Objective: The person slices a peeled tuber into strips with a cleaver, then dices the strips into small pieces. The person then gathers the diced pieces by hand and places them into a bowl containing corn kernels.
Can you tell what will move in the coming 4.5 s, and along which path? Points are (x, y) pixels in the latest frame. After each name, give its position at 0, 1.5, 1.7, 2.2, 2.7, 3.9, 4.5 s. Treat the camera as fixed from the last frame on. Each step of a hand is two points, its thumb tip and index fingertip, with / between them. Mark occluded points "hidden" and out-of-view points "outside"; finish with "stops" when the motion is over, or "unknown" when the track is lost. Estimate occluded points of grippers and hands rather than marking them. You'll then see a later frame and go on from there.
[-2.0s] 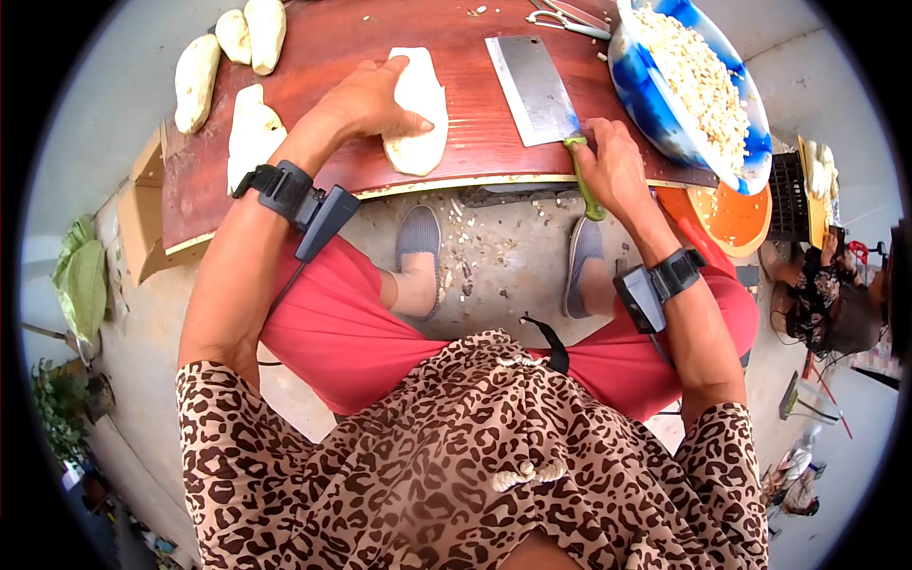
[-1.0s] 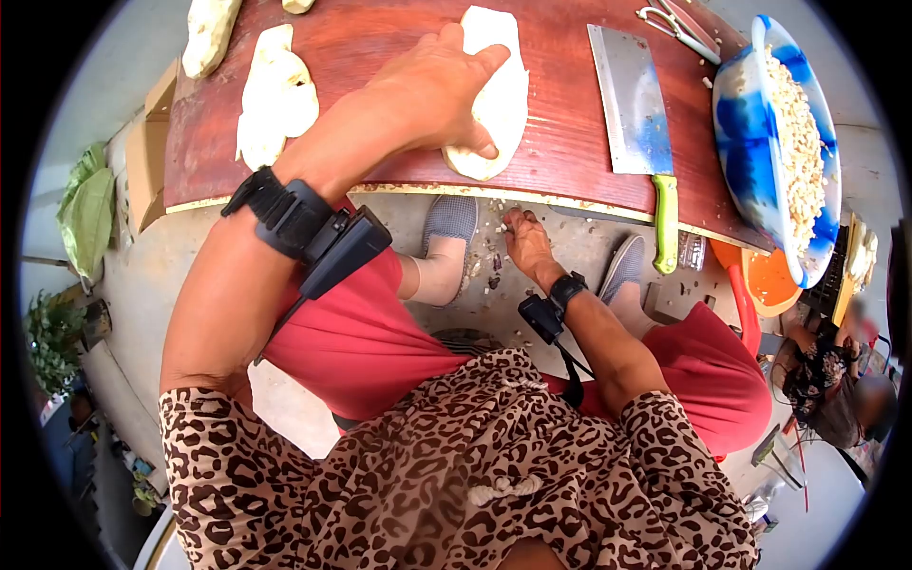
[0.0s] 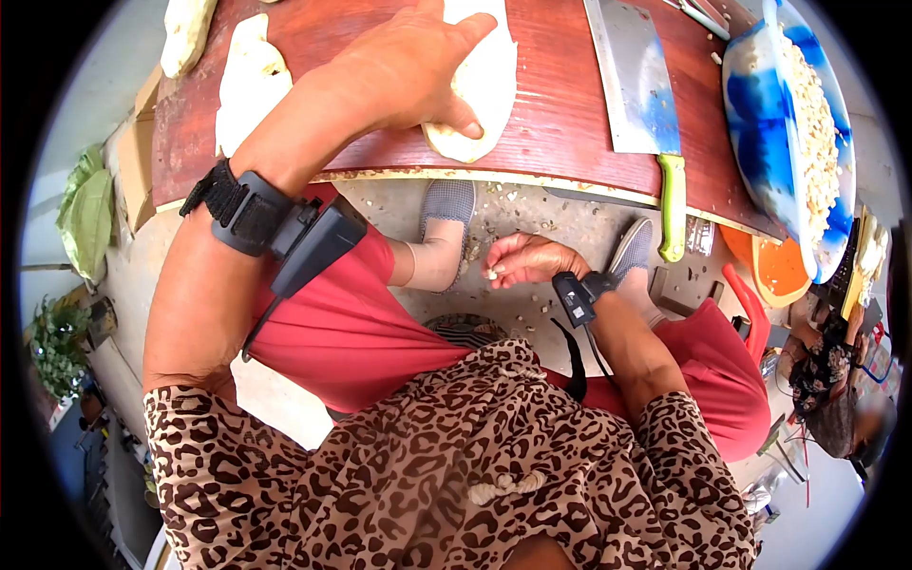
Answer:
peeled tuber slab: (479, 74) (476, 83) (481, 84) (478, 87) (478, 93) (483, 100) (480, 104)
left hand: (463, 120)/(476, 23) (448, 113)/(470, 25) (467, 126)/(487, 27) (452, 116)/(471, 23) (458, 123)/(478, 23) (465, 135)/(496, 31) (464, 139)/(501, 35)
right hand: (495, 269)/(490, 268) (508, 210)/(509, 201) (514, 237)/(507, 231) (491, 281)/(474, 268) (522, 258)/(523, 256) (545, 311)/(543, 309) (537, 316)/(534, 308)

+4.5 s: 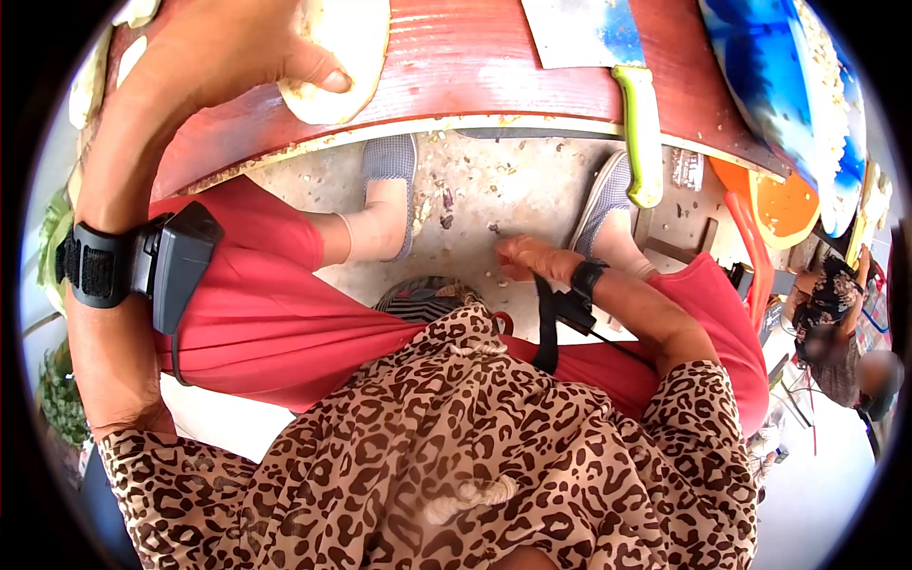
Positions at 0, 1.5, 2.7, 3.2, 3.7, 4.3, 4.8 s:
cleaver with green handle: (593, 36) (590, 6) outside (516, 16) outside (528, 32) (517, 24)
peeled tuber slab: (343, 40) outside outside outside outside outside outside
left hand: (335, 88)/outside (309, 111)/outside (415, 68)/outside (476, 3)/outside (497, 3)/outside (511, 3)/outside (536, 7)/outside
right hand: (507, 271)/(504, 262) (629, 106)/(670, 40) (600, 118)/(632, 96) (567, 116)/(594, 88) (590, 86)/outside unknown

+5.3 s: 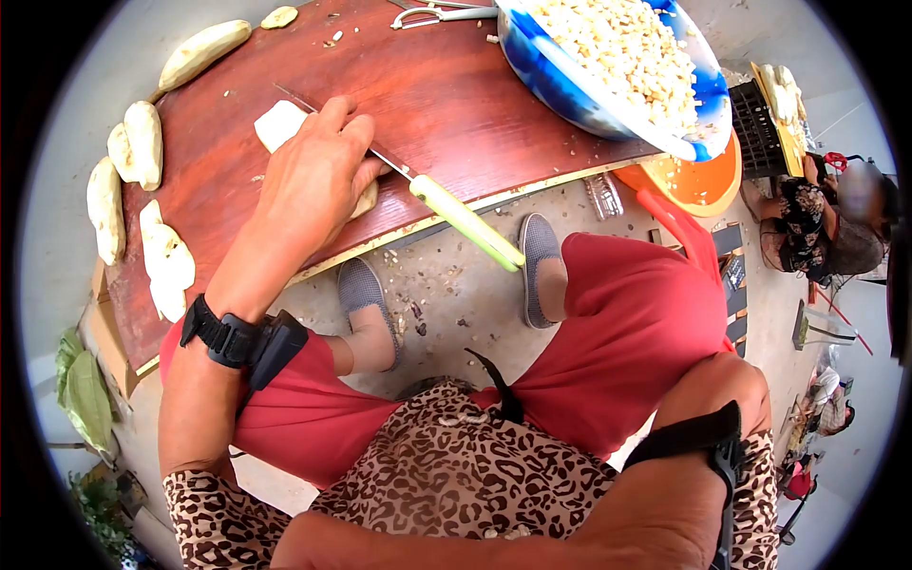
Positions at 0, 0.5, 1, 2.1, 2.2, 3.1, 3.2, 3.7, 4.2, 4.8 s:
cleaver with green handle: (393, 165) (392, 164) (379, 160) (370, 173) (378, 171) (369, 116) (377, 111) (360, 128) (351, 122) (338, 140)
peeled tuber slab: (288, 133) (282, 138) (279, 142) (277, 148) (278, 146) (310, 158) (310, 158) (316, 154) (312, 151) (319, 148)
left hand: (362, 165)/(364, 122) (368, 163)/(354, 146) (362, 167)/(352, 153) (357, 170)/(351, 158) (364, 173)/(348, 154) (330, 239)/(286, 153) (332, 236)/(286, 155) (344, 217)/(293, 153) (338, 209)/(298, 143) (351, 206)/(335, 143)
right hand: (243, 374)/(249, 386) (300, 272)/(286, 323) (370, 157)/(334, 223) (406, 219)/(369, 155) (420, 226)/(397, 163) (419, 175)/(450, 165) (427, 164)/(462, 155) (413, 187)/(440, 172) (412, 191)/(437, 175) (425, 206)/(439, 194)

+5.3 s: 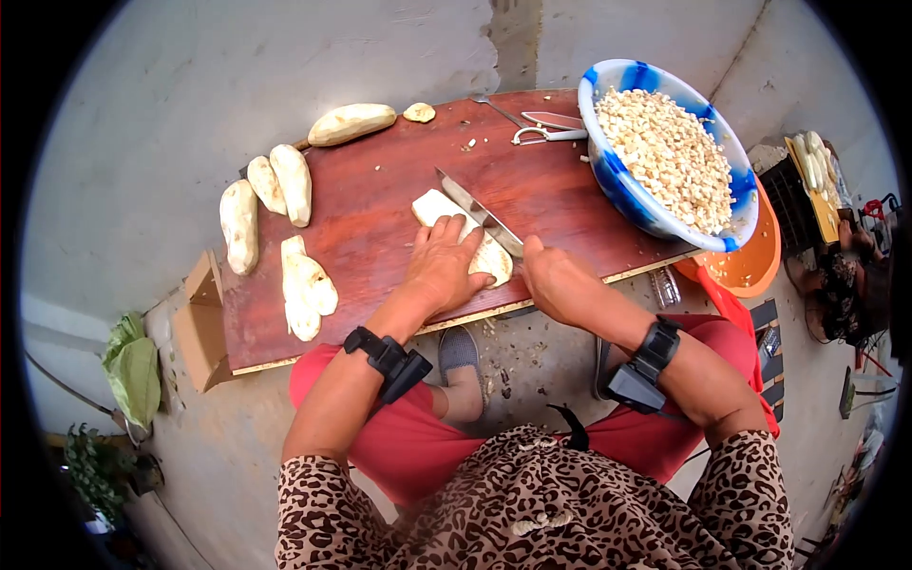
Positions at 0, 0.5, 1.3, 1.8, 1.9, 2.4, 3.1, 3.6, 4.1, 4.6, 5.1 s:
cleaver with green handle: (487, 219) (491, 215) (472, 216) (484, 225) (484, 230) (489, 225) (464, 219) (452, 212) (485, 221) (476, 220) (460, 221)
left hand: (486, 280)/(477, 231) (488, 279)/(472, 222) (485, 278)/(470, 229) (487, 279)/(469, 231) (487, 279)/(469, 231) (486, 279)/(465, 228) (481, 280)/(465, 232) (482, 281)/(464, 234) (484, 279)/(467, 233) (479, 282)/(460, 230) (477, 282)/(456, 233)
right hand: (536, 273)/(539, 264) (529, 268)/(542, 265) (514, 253)/(527, 248) (530, 267)/(538, 262) (532, 278)/(539, 271) (531, 280)/(547, 274) (516, 265)/(527, 261) (503, 255)/(508, 247) (523, 273)/(540, 268) (520, 272)/(536, 267) (512, 271)/(522, 266)

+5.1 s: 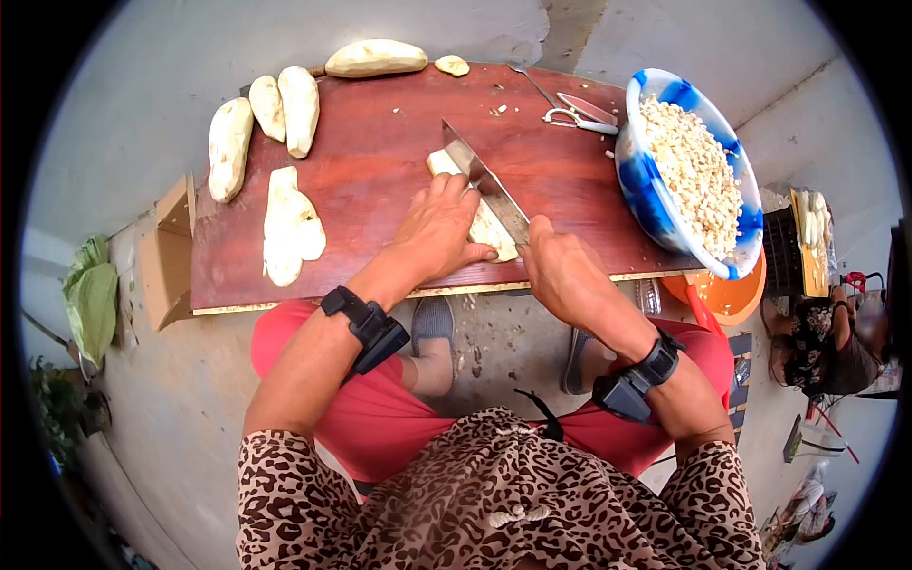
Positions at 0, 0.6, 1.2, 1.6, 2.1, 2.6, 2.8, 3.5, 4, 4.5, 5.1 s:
cleaver with green handle: (489, 185) (488, 189) (505, 192) (494, 184) (483, 188) (478, 187) (497, 211) (492, 194) (482, 191) (472, 190) (490, 212)
right hand: (533, 250)/(544, 247) (529, 247)/(542, 243) (533, 256)/(551, 253) (529, 249)/(545, 245) (524, 252)/(540, 248) (523, 241)/(532, 236) (542, 278)/(555, 273) (528, 261)/(544, 256) (521, 253)/(536, 249) (514, 249)/(528, 245) (532, 277)/(545, 271)

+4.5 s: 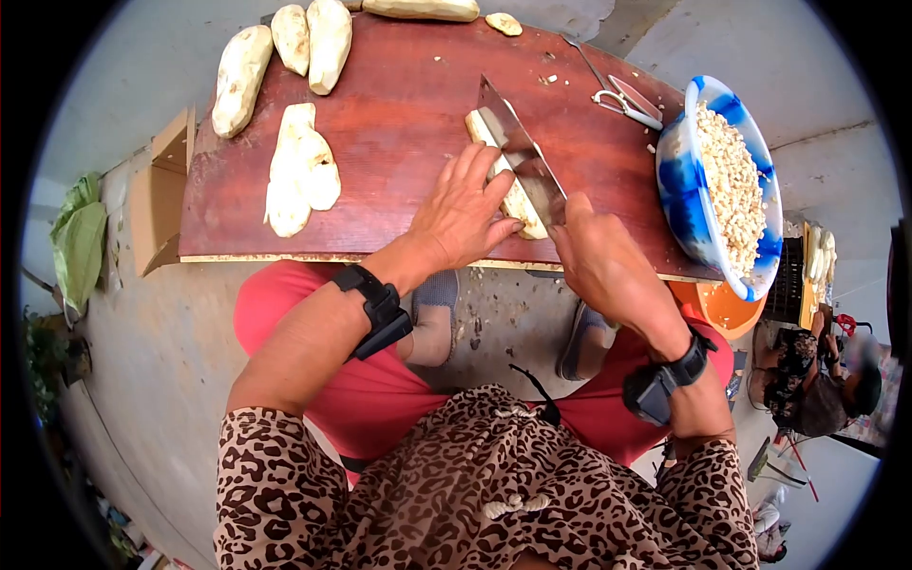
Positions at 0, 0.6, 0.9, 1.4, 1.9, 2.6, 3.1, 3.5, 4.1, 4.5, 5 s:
cleaver with green handle: (524, 160) (538, 187) (537, 186) (541, 174) (526, 163) (533, 181) (529, 171) (528, 166) (511, 154) (525, 177) (517, 163)
right hand: (560, 233)/(575, 231) (571, 265)/(585, 261) (558, 263)/(578, 260) (566, 253)/(584, 250) (558, 241)/(575, 234) (567, 256)/(582, 252) (553, 248)/(571, 243) (555, 247)/(573, 241) (552, 239)/(560, 235) (562, 254)/(574, 250) (546, 248)/(561, 242)

